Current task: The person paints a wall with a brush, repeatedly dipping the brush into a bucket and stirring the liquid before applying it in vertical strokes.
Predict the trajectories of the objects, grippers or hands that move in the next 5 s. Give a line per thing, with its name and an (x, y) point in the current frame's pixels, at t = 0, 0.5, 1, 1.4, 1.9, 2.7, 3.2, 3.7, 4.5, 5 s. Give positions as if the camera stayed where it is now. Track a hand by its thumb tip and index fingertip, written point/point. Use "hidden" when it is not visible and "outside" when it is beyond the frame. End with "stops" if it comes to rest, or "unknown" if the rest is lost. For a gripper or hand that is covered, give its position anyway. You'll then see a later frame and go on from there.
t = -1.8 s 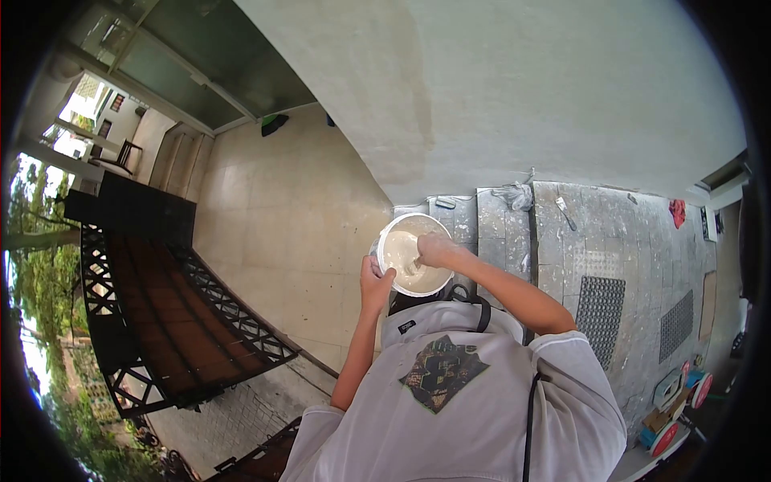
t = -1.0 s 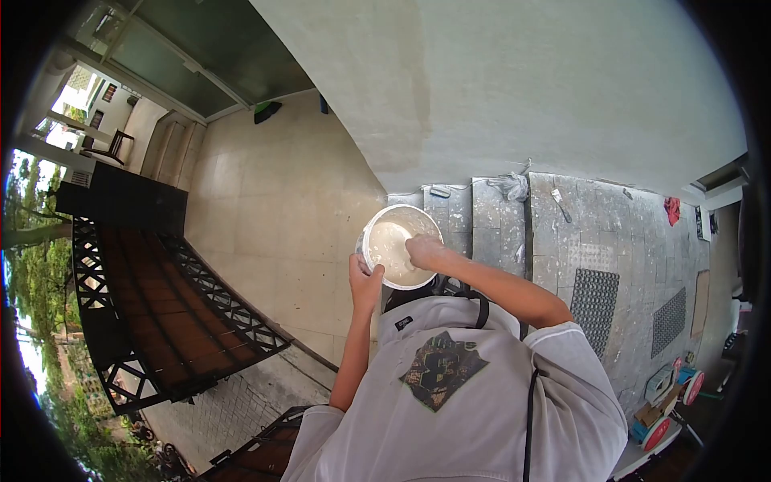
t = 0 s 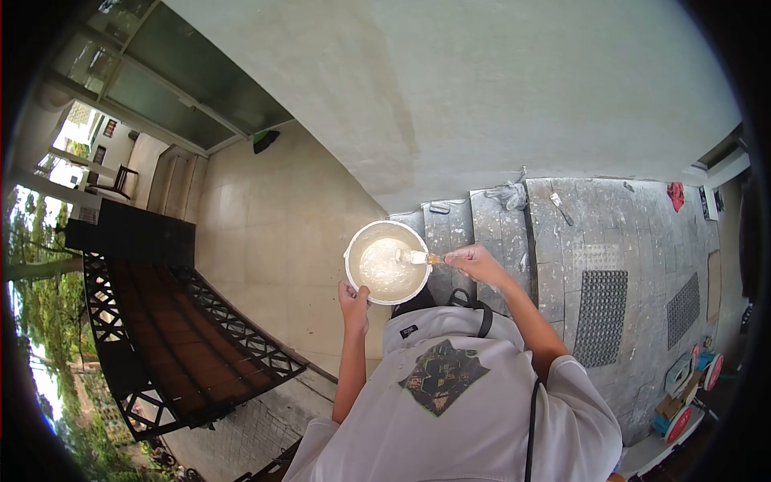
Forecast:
white paint bucket: (388, 263) (375, 224) (328, 222) (303, 231) (305, 207) (302, 231) (302, 233) (308, 232) stops
paintbrush: (428, 258) (419, 218) (418, 187) (422, 186) (420, 187) (420, 186) (421, 197) (419, 189) (417, 167) (417, 174)
left hand: (364, 289)/(357, 283) (354, 244)/(348, 240) (311, 238)/(307, 233) (287, 243)/(285, 239) (288, 215)/(290, 215) (288, 240)/(287, 239) (287, 240)/(287, 240) (291, 239)/(290, 240) (294, 245)/(293, 246) (296, 247)/(295, 247)
right hand: (449, 262)/(445, 262) (438, 226)/(433, 227) (421, 198)/(420, 199) (423, 192)/(422, 193) (420, 189)/(418, 192) (418, 190)/(416, 190) (420, 201)/(418, 201) (416, 196)/(415, 196) (415, 180)/(416, 180) (415, 179)/(414, 179)

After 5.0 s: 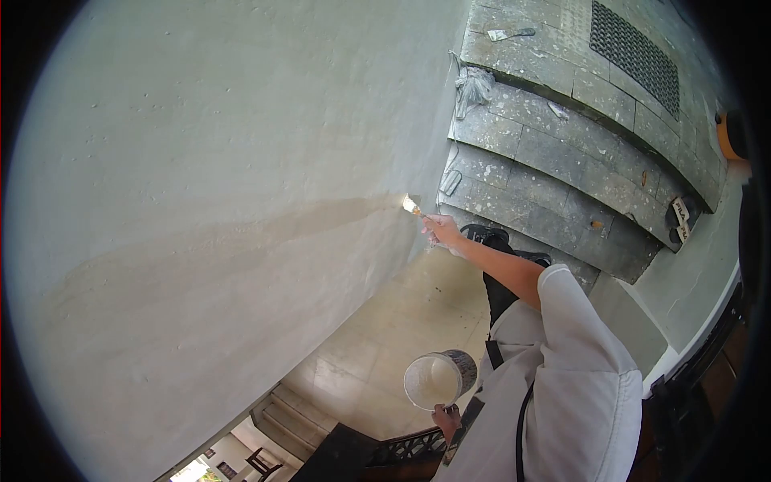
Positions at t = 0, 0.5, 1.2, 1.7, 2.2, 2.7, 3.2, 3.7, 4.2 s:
white paint bucket: (438, 380) (448, 377) (468, 380) (472, 377) (467, 378) (455, 382) (441, 373) (465, 299) (551, 280)
paintbrush: (416, 211) (385, 214) (354, 212) (278, 281) (328, 242) (147, 287) (403, 415) (452, 274) (649, 216)
left hand: (444, 404)/(443, 405) (453, 401)/(452, 402) (471, 397)/(469, 399) (478, 396)/(472, 398) (474, 394)/(469, 396) (464, 400)/(459, 402) (444, 400)/(432, 397) (462, 344)/(446, 343) (532, 377)/(503, 376)
right hand: (424, 219)/(421, 219) (410, 233)/(407, 224) (398, 231)/(384, 212) (327, 285)/(297, 266) (364, 234)/(333, 232) (217, 263)/(166, 266) (430, 417)/(424, 396) (475, 278)/(471, 274) (697, 120)/(679, 140)

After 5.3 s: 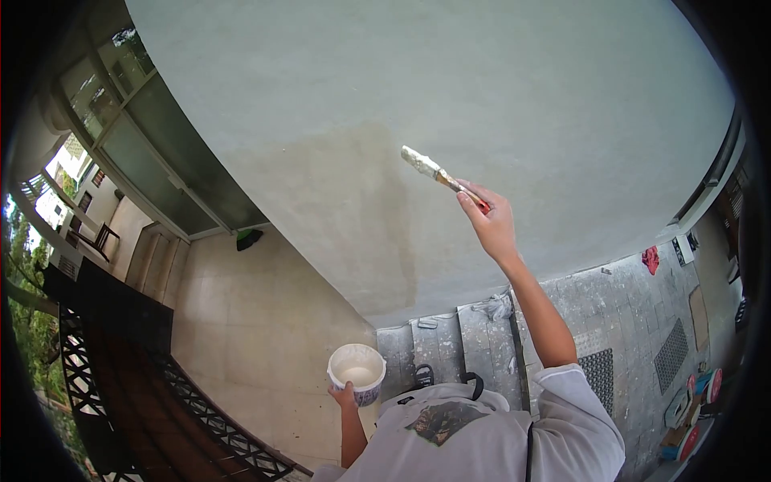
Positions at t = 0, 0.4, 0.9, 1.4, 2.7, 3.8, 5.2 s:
white paint bucket: (357, 374) (340, 412) (346, 416) (343, 398) (346, 396) (345, 394) (375, 334)
paintbrush: (440, 176) (421, 196) (410, 148) (415, 212) (417, 254) (426, 261) (391, 334)
left hand: (349, 382)/(329, 380) (339, 418)/(334, 422) (348, 423)/(344, 427) (343, 409)/(342, 413) (344, 406)/(343, 407) (343, 404)/(333, 406) (355, 348)/(339, 333)
right hand: (462, 194)/(459, 181) (448, 226)/(440, 208) (450, 179)/(426, 154) (448, 236)/(428, 217) (437, 265)/(425, 253) (441, 281)/(437, 268) (406, 327)/(411, 333)

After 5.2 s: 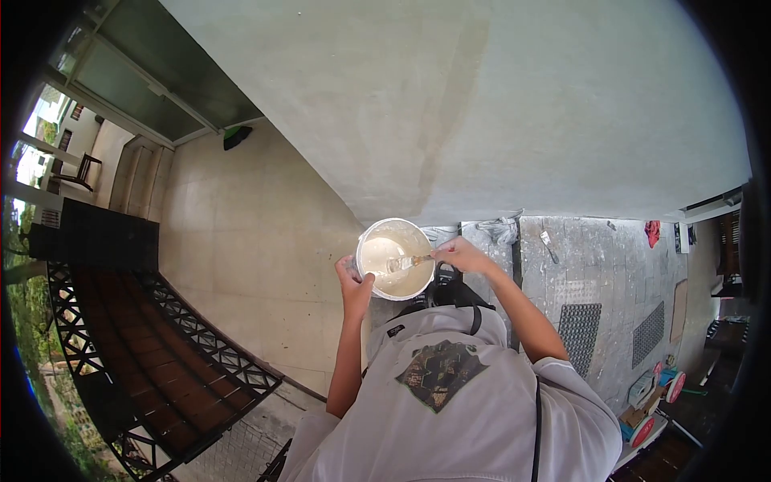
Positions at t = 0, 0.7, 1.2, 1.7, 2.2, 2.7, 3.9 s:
white paint bucket: (394, 259) (411, 239) (361, 278) (337, 329) (333, 341) (324, 338) (314, 351)
paintbrush: (413, 260) (471, 197) (459, 182) (467, 160) (446, 212) (445, 188) (440, 201)
left hand: (370, 275)/(351, 257) (385, 255)/(367, 239) (348, 294)/(330, 289) (338, 340)/(331, 339) (331, 355)/(325, 360) (316, 350)/(314, 360) (299, 362)/(304, 370)
right hand: (432, 255)/(435, 262) (493, 213)/(492, 225) (468, 192)/(460, 198) (474, 185)/(471, 188) (444, 219)/(443, 229) (446, 197)/(439, 208) (438, 203)/(436, 213)

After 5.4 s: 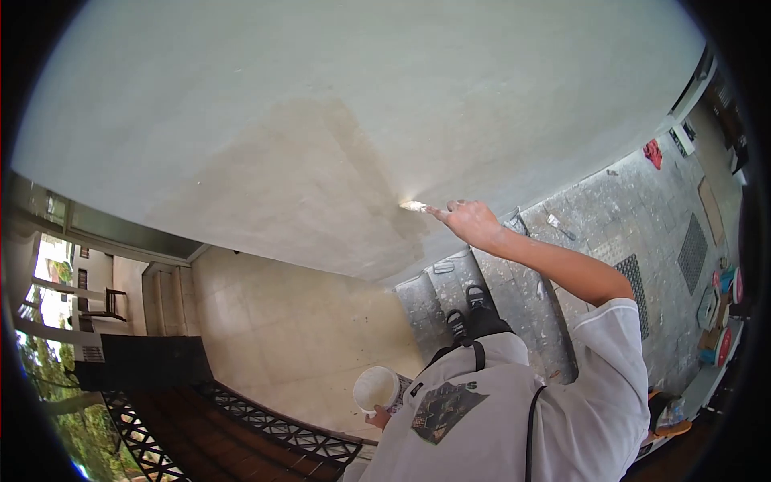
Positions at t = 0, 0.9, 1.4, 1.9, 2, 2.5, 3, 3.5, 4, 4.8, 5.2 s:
white paint bucket: (382, 392) (384, 386) (380, 365) (381, 326) (388, 323) (397, 325) (384, 292) (369, 268) (376, 309) (372, 374) (373, 365)
paintbrush: (423, 208) (406, 193) (375, 146) (391, 319) (398, 312) (412, 314) (431, 265) (402, 116) (404, 154) (355, 101) (352, 112)
left hand: (374, 405)/(364, 415) (382, 396)/(372, 404) (375, 378)/(360, 379) (365, 349)/(348, 333) (369, 345)/(352, 327) (377, 343)/(361, 326) (359, 319)/(340, 301) (344, 301)/(324, 285) (359, 328)/(341, 320) (363, 386)/(352, 388) (364, 378)/(352, 380)
right hand: (454, 217)/(433, 206) (457, 207)/(424, 194) (432, 181)/(412, 158) (401, 316)/(403, 314) (405, 309)/(407, 307) (427, 310)/(428, 305) (462, 264)/(454, 260) (451, 135)/(439, 112) (463, 179)/(435, 159) (450, 132)/(393, 105) (458, 145)/(384, 119)

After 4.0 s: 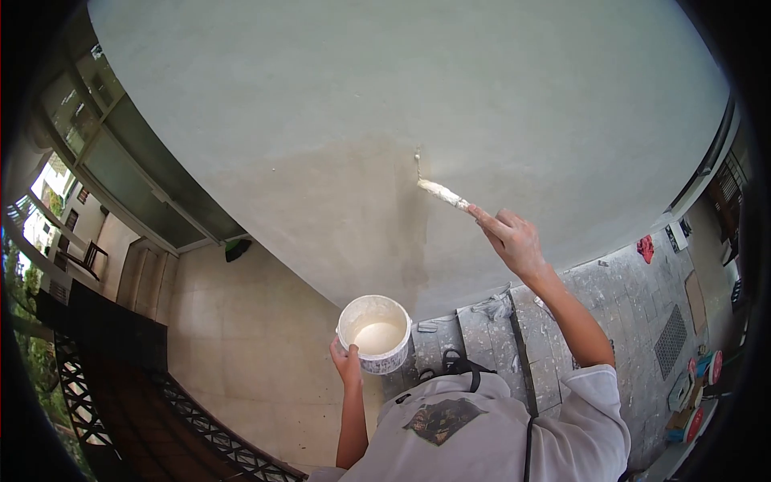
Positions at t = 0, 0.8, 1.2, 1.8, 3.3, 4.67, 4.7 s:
white paint bucket: (375, 334) (347, 401) (350, 392) (352, 403) (355, 417) (370, 410) (372, 409)
paintbrush: (451, 198) (440, 149) (435, 156) (422, 197) (447, 188) (449, 225) (450, 210)
left hand: (355, 347)/(339, 337) (336, 410)/(323, 410) (339, 402)/(326, 401) (342, 410)/(329, 411) (349, 425)/(336, 429) (364, 420)/(348, 420) (365, 420)/(349, 419)
right hand: (487, 226)/(473, 205) (491, 186)/(466, 159) (494, 196)/(457, 166) (477, 213)/(438, 193) (485, 209)/(466, 190) (482, 236)/(463, 224) (485, 222)/(466, 209)

